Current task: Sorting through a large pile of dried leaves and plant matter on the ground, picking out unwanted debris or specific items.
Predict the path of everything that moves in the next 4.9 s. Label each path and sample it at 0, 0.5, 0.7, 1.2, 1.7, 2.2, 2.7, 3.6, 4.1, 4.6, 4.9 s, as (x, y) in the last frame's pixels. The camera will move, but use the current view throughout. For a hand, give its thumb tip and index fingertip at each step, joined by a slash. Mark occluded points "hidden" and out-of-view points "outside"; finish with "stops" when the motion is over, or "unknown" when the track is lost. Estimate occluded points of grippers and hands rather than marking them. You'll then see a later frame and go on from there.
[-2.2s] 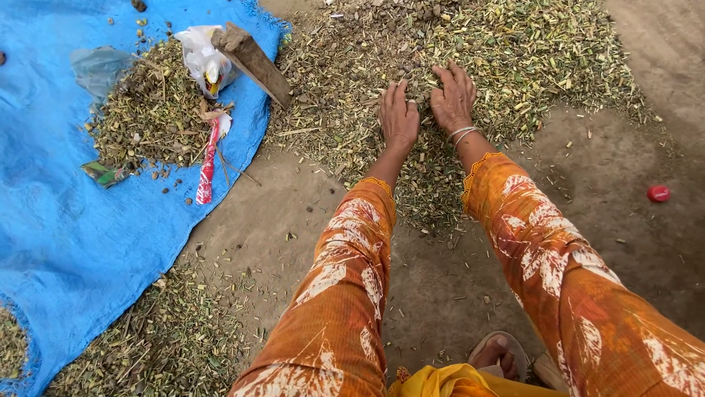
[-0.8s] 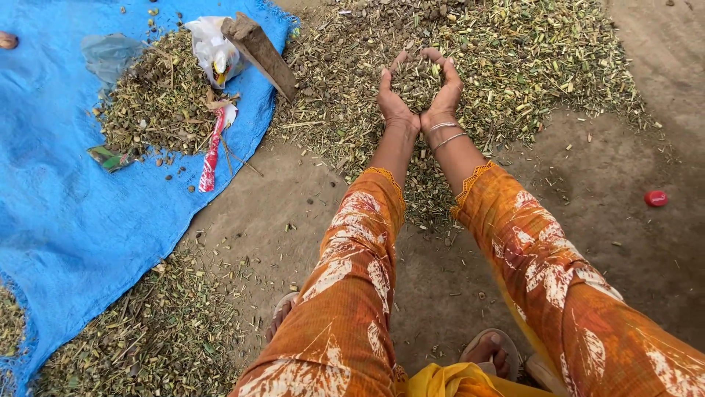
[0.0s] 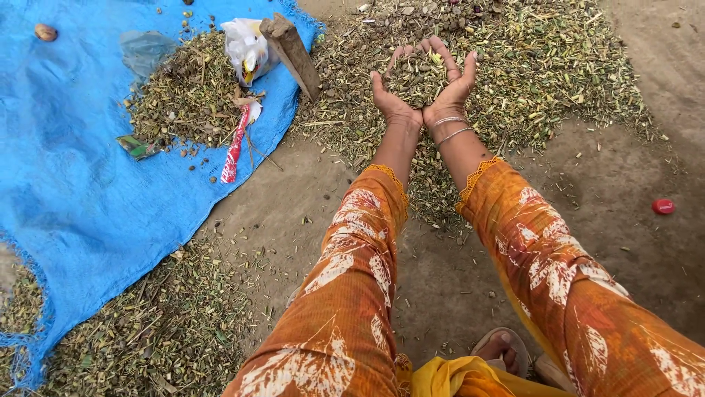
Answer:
handful of dried plant matter: (418, 79) (410, 68) (400, 59) (347, 31) (276, 34) (228, 72) (195, 96) (199, 98) hidden hidden hidden
left hand: (372, 72)/(401, 44) (362, 62)/(391, 30) (350, 54)/(380, 22) (294, 27)/outside (225, 38)/outside (188, 83)/(199, 48) (166, 117)/(172, 86) (147, 117)/(185, 125) (149, 120)/(174, 109) (186, 98)/(191, 99) (199, 93)/(201, 96)
right hand: (477, 50)/(433, 37) (473, 38)/(426, 22) (464, 29)/(416, 13) outside outside (257, 25)/(217, 30) (209, 50)/(181, 65) (211, 62)/(231, 72) (186, 58)/(193, 76) (209, 96)/(201, 97) (222, 93)/(218, 94)

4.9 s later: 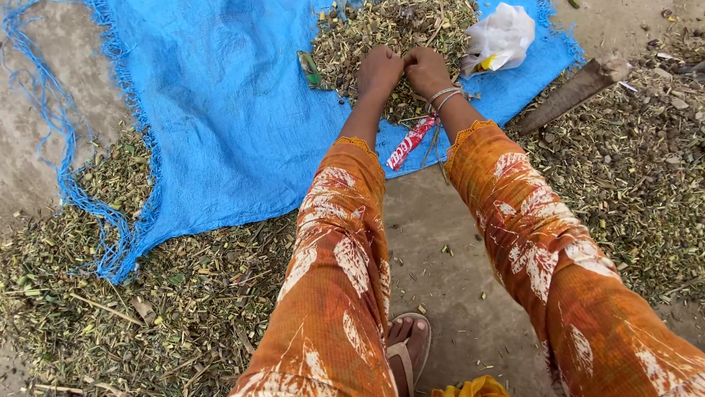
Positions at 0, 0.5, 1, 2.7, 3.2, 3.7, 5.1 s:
left hand: (394, 56)/(390, 59) (390, 40)/(385, 14) (417, 47)/(419, 0) (396, 51)/(382, 12) (428, 30)/(409, 0) (403, 40)/(394, 12) (606, 30)/(606, 12)
right hand: (410, 67)/(404, 65) (400, 37)/(394, 13) unknown

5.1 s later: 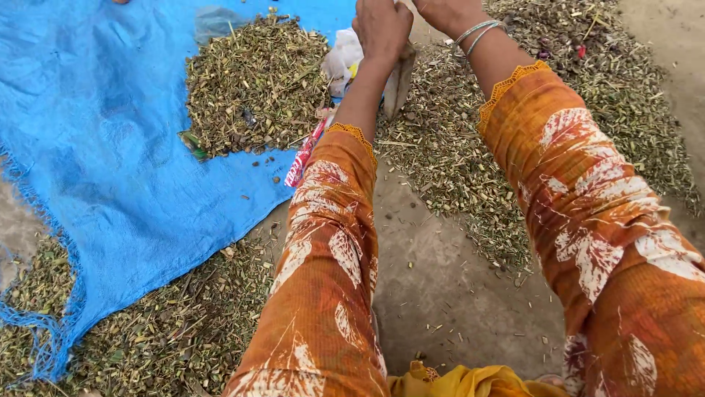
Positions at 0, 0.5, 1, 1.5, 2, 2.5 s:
left hand: (396, 8)/outside (515, 61)/(519, 48) (528, 94)/(526, 72) (530, 79)/(533, 48) (534, 97)/(543, 69) (513, 95)/(514, 74)

